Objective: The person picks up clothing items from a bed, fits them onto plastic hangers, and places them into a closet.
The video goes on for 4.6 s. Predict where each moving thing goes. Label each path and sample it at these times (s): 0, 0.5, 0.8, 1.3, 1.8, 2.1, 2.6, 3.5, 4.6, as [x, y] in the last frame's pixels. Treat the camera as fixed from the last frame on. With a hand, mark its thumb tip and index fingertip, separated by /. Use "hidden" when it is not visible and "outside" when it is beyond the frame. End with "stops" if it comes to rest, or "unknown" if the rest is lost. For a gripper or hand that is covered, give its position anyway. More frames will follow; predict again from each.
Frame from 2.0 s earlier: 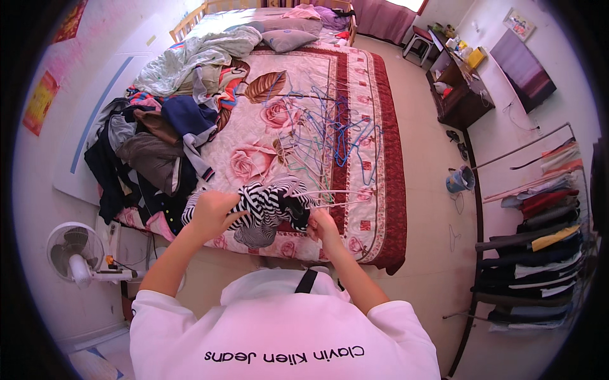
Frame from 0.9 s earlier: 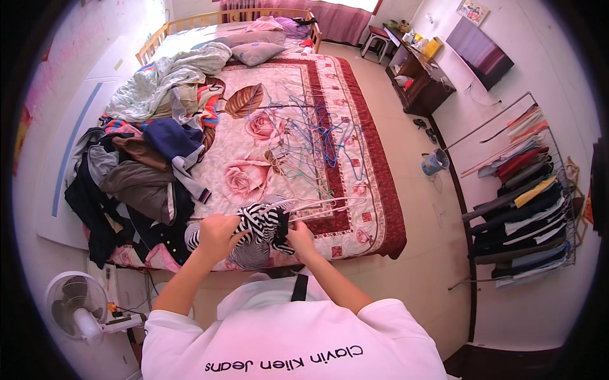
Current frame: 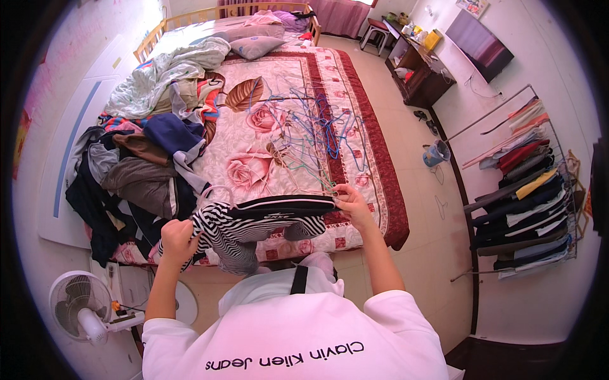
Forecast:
black and white striped shirt: [249, 226] [257, 219] [265, 219] [257, 197] [275, 199] [281, 206] [277, 209] [282, 218] [279, 216]
pink plastic hanger: [233, 205] [203, 188] [258, 220] [211, 190] [207, 189] [222, 192] [221, 187] [214, 209] [214, 229]
left hand: [201, 234]/[189, 234] [188, 230]/[182, 228] [203, 245]/[194, 240] [197, 227]/[196, 222] [194, 227]/[192, 223] [202, 231]/[202, 227] [204, 236]/[203, 234] [230, 243]/[238, 205] [231, 238]/[223, 229]
right hand: [336, 201]/[335, 190] [344, 186]/[343, 170] [329, 168]/[330, 162] [323, 183]/[340, 167] [358, 157]/[354, 164] [348, 163]/[341, 162] [358, 168]/[353, 181] [357, 175]/[349, 181] [344, 186]/[344, 182]

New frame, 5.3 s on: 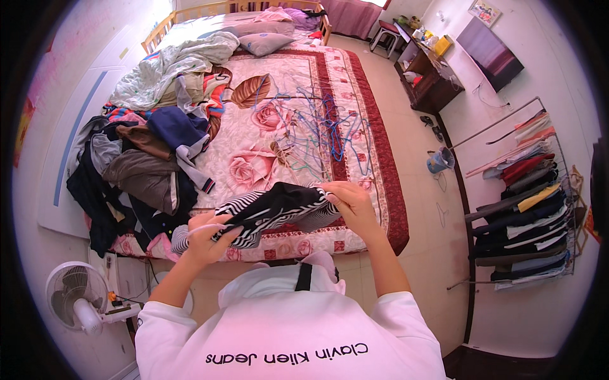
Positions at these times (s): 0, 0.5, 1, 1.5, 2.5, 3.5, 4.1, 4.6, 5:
black and white striped shirt: [271, 211] [283, 229] [293, 217] [285, 198] [364, 278] [386, 373] outside outside outside
pink plastic hanger: [214, 228] [266, 217] [294, 204] [267, 184] [326, 245] [392, 376] outside outside outside
left hand: [239, 230]/[233, 222] [278, 231]/[267, 220] [259, 227]/[255, 204] [230, 202]/[226, 190] [291, 252]/[287, 241] [391, 359]/[403, 361] outside outside outside
right hand: [331, 196]/[326, 187] [296, 211]/[295, 210] [344, 186]/[339, 191] [368, 203]/[387, 175] [440, 304]/[435, 303] outside outside outside outside

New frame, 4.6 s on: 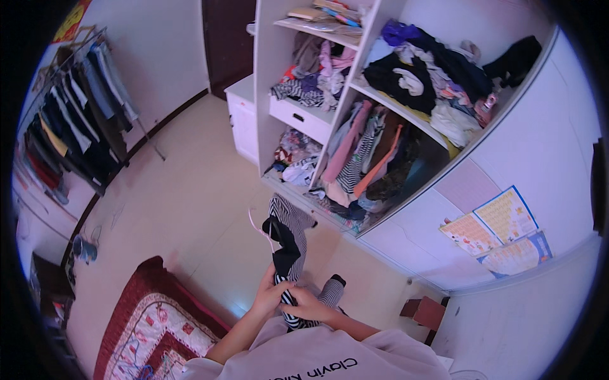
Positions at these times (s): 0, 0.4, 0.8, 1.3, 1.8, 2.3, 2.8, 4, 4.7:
black and white striped shirt: [290, 245] [343, 226] [400, 211] [430, 191] [429, 184] [439, 187] [435, 201] [422, 177] [408, 178]
pink plastic hanger: [270, 239] [334, 212] [392, 204] [436, 181] [445, 184] [456, 193] [441, 194] hidden hidden
left hand: [293, 284]/[287, 258] [344, 258]/[342, 234] [394, 242]/[396, 222] [425, 218]/[423, 202] [431, 212]/[432, 204] [438, 217]/[440, 208] [432, 224]/[431, 218] [421, 187]/[421, 176] [416, 171]/[415, 172]
right hand: [281, 308]/[283, 297] [323, 278]/[325, 268] [371, 260]/[372, 252] [410, 222]/[413, 211] [418, 217]/[419, 213] [425, 220]/[428, 215] [416, 229]/[418, 226] [406, 190]/[409, 186] [424, 164]/[428, 162]

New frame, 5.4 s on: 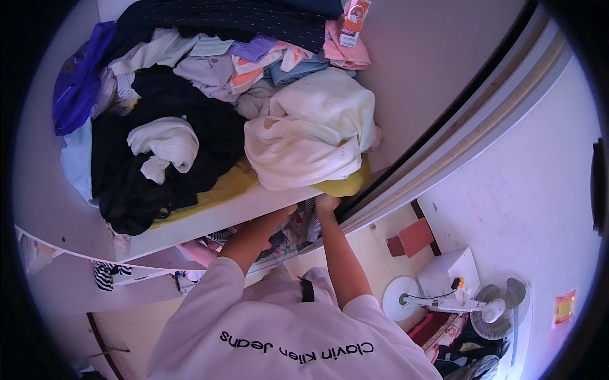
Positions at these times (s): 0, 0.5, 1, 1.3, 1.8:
black and white striped shirt: [306, 223] [295, 228] [293, 215] stops
left hand: [287, 205]/[288, 191] [265, 229]/[260, 220] [289, 254]/[291, 238] [313, 272]/[325, 260] [369, 327]/[379, 324]
right hand: [317, 184]/[327, 178] [303, 199]/[309, 194] [289, 245]/[294, 235] [312, 273]/[311, 263] [359, 324]/[372, 315]

